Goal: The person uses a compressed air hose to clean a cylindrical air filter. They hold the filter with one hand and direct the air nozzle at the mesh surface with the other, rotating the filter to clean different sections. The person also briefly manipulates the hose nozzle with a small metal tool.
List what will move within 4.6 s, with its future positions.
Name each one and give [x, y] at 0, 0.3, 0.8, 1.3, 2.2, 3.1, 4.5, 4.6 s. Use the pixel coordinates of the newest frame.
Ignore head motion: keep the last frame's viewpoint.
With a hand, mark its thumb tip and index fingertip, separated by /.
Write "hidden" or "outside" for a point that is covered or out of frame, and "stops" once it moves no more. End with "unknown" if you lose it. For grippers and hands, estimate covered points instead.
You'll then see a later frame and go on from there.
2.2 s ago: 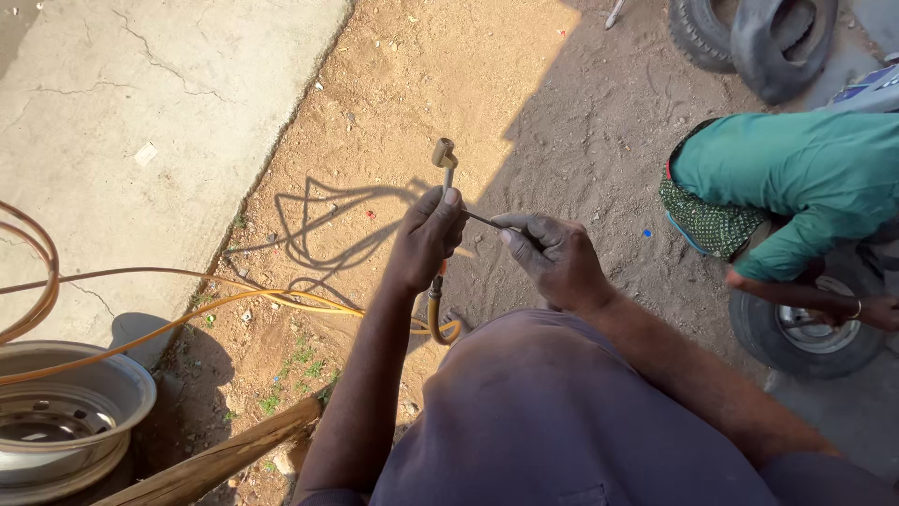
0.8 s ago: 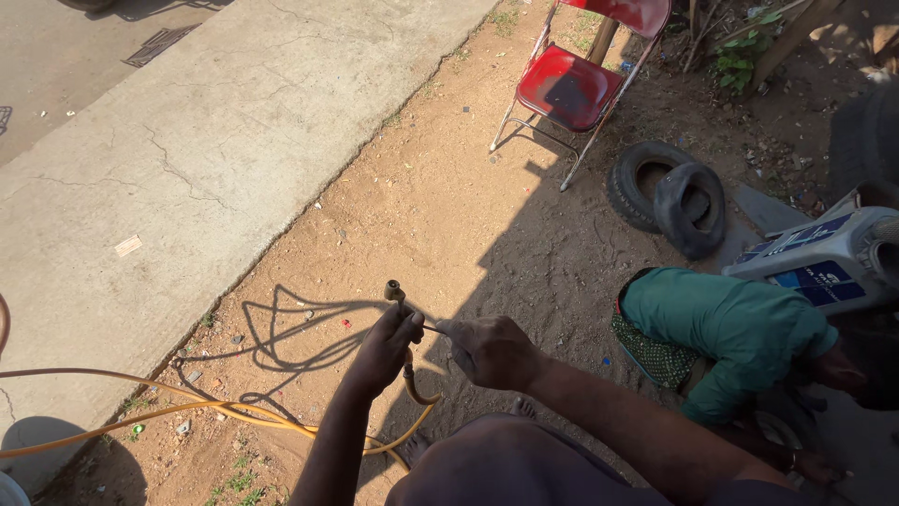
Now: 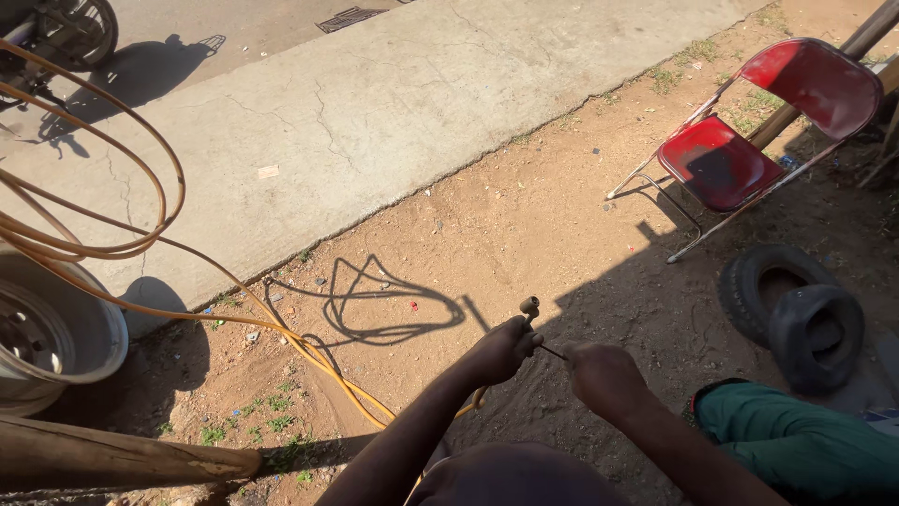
air hose with metal nozzle: [517, 335] [507, 320] [489, 304] [495, 310] [498, 307] [488, 304] [479, 302] [480, 302]
small metal hex key: [555, 353] [546, 332] [528, 310] [528, 320] [533, 311] [524, 299] [511, 300] [512, 301]
left hand: [538, 336]/[529, 343] [530, 319]/[521, 325] [510, 299]/[501, 306] [516, 304]/[507, 311] [517, 302]/[511, 312] [511, 292]/[506, 300] [502, 291]/[501, 297] [503, 291]/[500, 297]
right hand: [576, 365]/[578, 368] [561, 345]/[568, 343] [558, 322]/[554, 322] [556, 336]/[552, 329] [555, 320]/[554, 321] [532, 307]/[541, 303] [528, 312]/[520, 298] [528, 310]/[524, 299]

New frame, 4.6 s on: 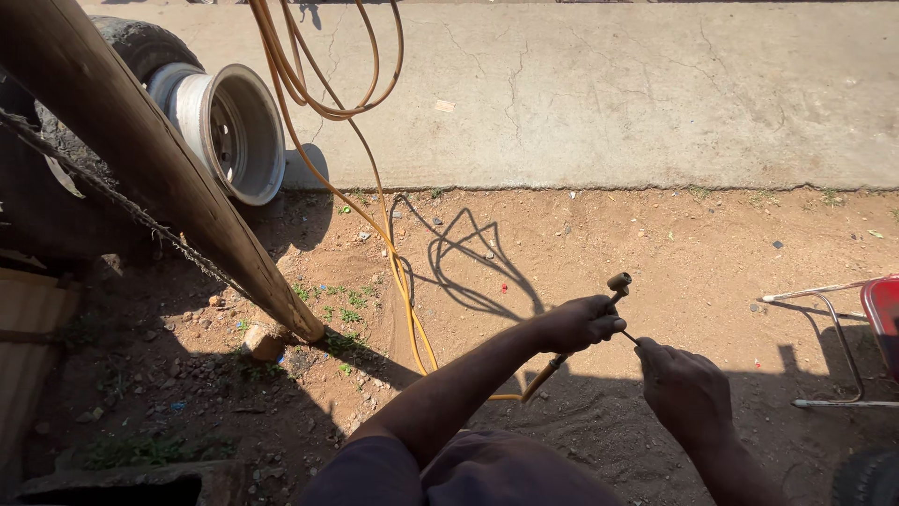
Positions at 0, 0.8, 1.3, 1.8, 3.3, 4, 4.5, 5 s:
air hose with metal nozzle: [593, 320] [590, 321] [592, 321] [588, 321] [455, 319] [439, 309] [430, 297] [455, 285]
small metal hex key: [631, 337] [624, 326] [620, 329] hidden outside outside outside outside
left hand: [625, 323]/[615, 327] [620, 325]/[610, 328] [616, 315]/[607, 326] [610, 308]/[602, 325] [480, 231]/[469, 256] [475, 227]/[459, 255] [459, 211]/[444, 244] [478, 200]/[468, 229]
right hand: [643, 356]/[644, 343] [629, 335]/[627, 329] [621, 331]/[627, 333] [614, 323]/[617, 319] outside outside outside [813, 504]/[755, 470]

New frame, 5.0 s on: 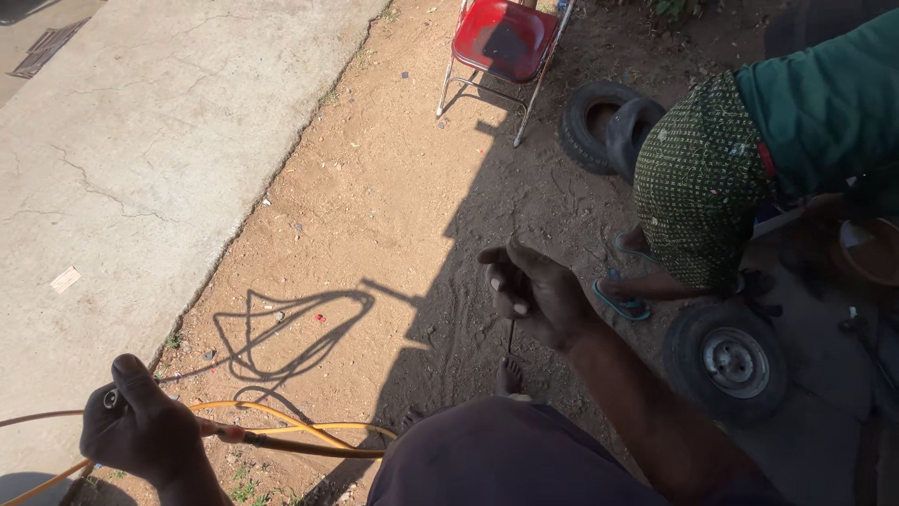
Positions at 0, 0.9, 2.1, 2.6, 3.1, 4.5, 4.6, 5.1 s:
air hose with metal nozzle: [218, 430] [172, 394] [223, 302] [209, 292] [161, 241] [182, 294] [188, 282] [194, 219]
small metal hex key: [511, 330] hidden [365, 167] [310, 145] [348, 182] [267, 290] [257, 287] [254, 227]
cylindrical mesh air filter: hidden [701, 212] [271, 220] [231, 222] [181, 164] [43, 286] [39, 287] [78, 208]
left hand: [122, 367]/[157, 390] [68, 342]/[110, 368] [228, 236]/[216, 257] [241, 262]/[226, 281] [191, 214]/[177, 235] [142, 317]/[135, 312] [194, 270]/[221, 282] [173, 340]/[198, 335]
right hand: [512, 241]/[479, 263] [658, 236]/[645, 249] [315, 241]/[276, 162] [289, 238]/[210, 177] [326, 149]/[317, 179] [241, 298]/[248, 313] [221, 287]/[231, 306] [231, 223]/[239, 245]

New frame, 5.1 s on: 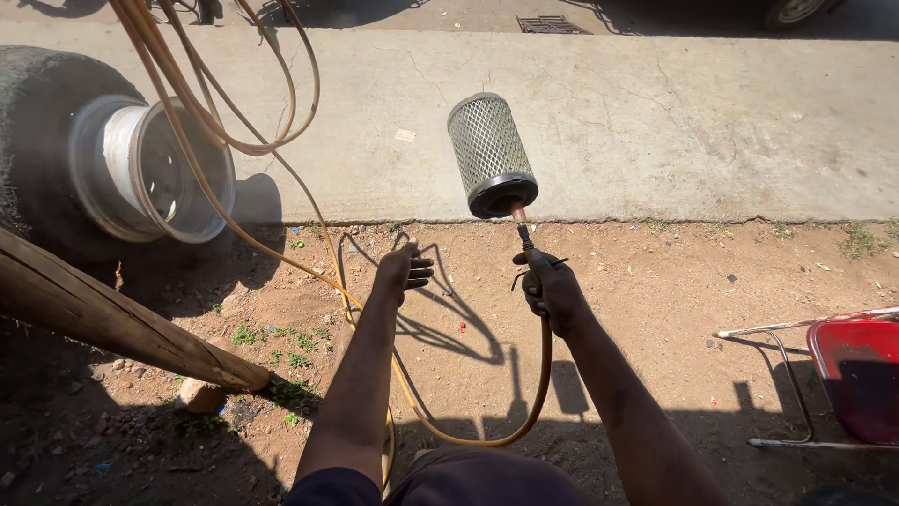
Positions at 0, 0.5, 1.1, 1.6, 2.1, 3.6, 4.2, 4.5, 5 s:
air hose with metal nozzle: [521, 222] [527, 257] [520, 277] [496, 296] [501, 285] [472, 296] [480, 290] stops
small metal hex key: [539, 268] [555, 283] [561, 307] [542, 325] [543, 322] [515, 323] [526, 319] stops
cylindrical mesh air filter: [492, 155] [480, 205] [468, 237] [446, 253] [444, 243] [413, 269] [414, 259] [428, 257] [427, 259]
left hand: [412, 243]/[421, 253] [396, 173]/[403, 181] [395, 187]/[412, 194] [377, 194]/[395, 204] [370, 179]/[391, 184] [346, 210]/[358, 217] [339, 214]/[359, 220] [343, 200]/[365, 205] [352, 199]/[374, 204]
right hand: [533, 251]/[516, 264] [544, 271]/[530, 287] [545, 298]/[536, 315] [527, 316]/[521, 334] [530, 311]/[526, 333] [509, 314]/[510, 335] stops

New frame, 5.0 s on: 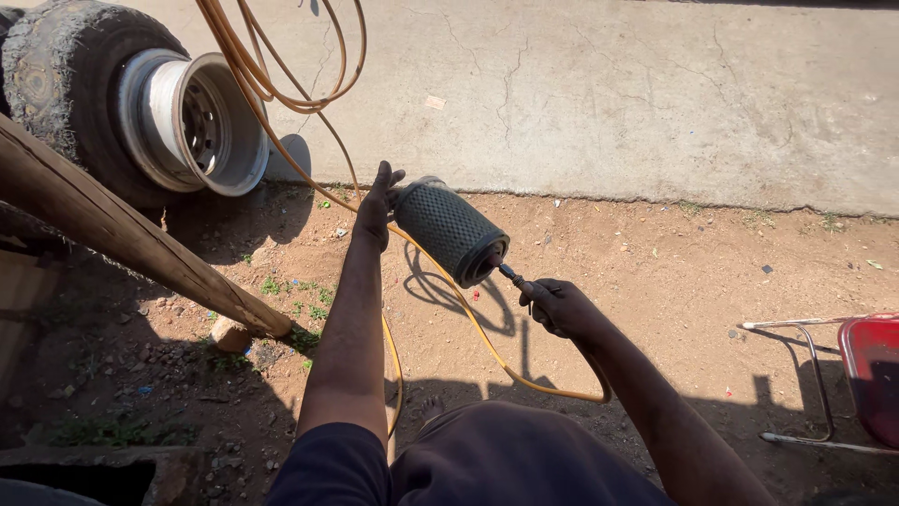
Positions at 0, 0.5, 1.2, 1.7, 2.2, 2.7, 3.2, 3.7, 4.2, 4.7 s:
cylindrical mesh air filter: [449, 231] [451, 228] [442, 226] [450, 225] [461, 220] [451, 225] [454, 232] [440, 243] [432, 239] [428, 231]
left hand: [383, 166]/[405, 175] [382, 173]/[403, 178] [376, 175]/[397, 187] [382, 171]/[403, 181] [386, 167]/[411, 175] [373, 163]/[404, 170] [379, 164]/[409, 173] [379, 180]/[404, 192] [373, 181]/[400, 195] [364, 184]/[385, 196]

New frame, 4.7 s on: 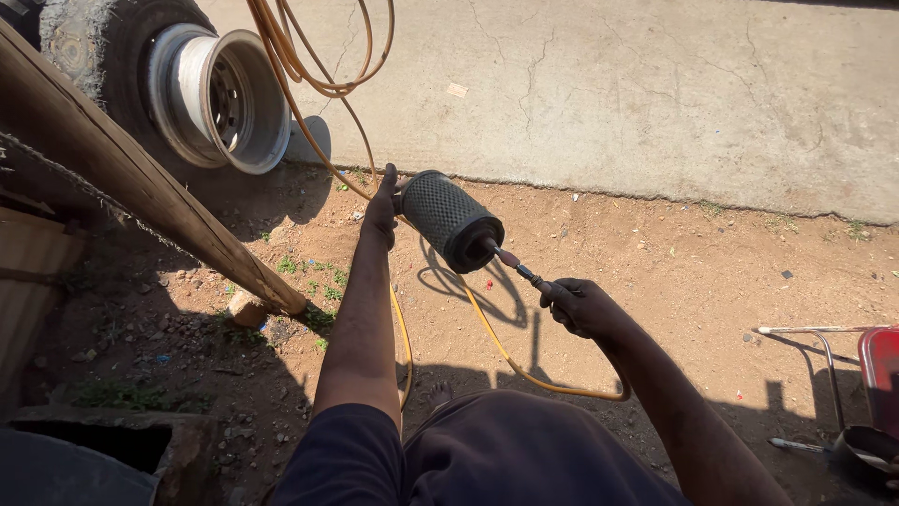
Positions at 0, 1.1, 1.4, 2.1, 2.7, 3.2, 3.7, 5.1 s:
air hose with metal nozzle: [508, 260] [514, 261] [515, 257] [494, 309] [566, 233] [502, 236] [514, 238] [495, 248]
small metal hex key: hidden hidden hidden [499, 330] [533, 291] [557, 263] [560, 272] [556, 262]
cylindrical mesh air filter: [451, 221] [461, 221] [460, 217] [462, 250] [424, 201] [459, 224] [475, 243] [462, 245]
left hand: [390, 170]/[409, 184] [390, 158]/[414, 170] [391, 161]/[412, 171] [464, 188]/[429, 193] [384, 172]/[385, 185] [465, 251]/[404, 185] [457, 285]/[466, 214] [431, 232]/[448, 241]
right hand: [544, 286]/[544, 309] [543, 283]/[543, 306] [542, 280]/[541, 302] [504, 313]/[489, 331] [569, 281]/[576, 293] [543, 275]/[554, 274] [541, 277]/[554, 279] [539, 282]/[552, 280]

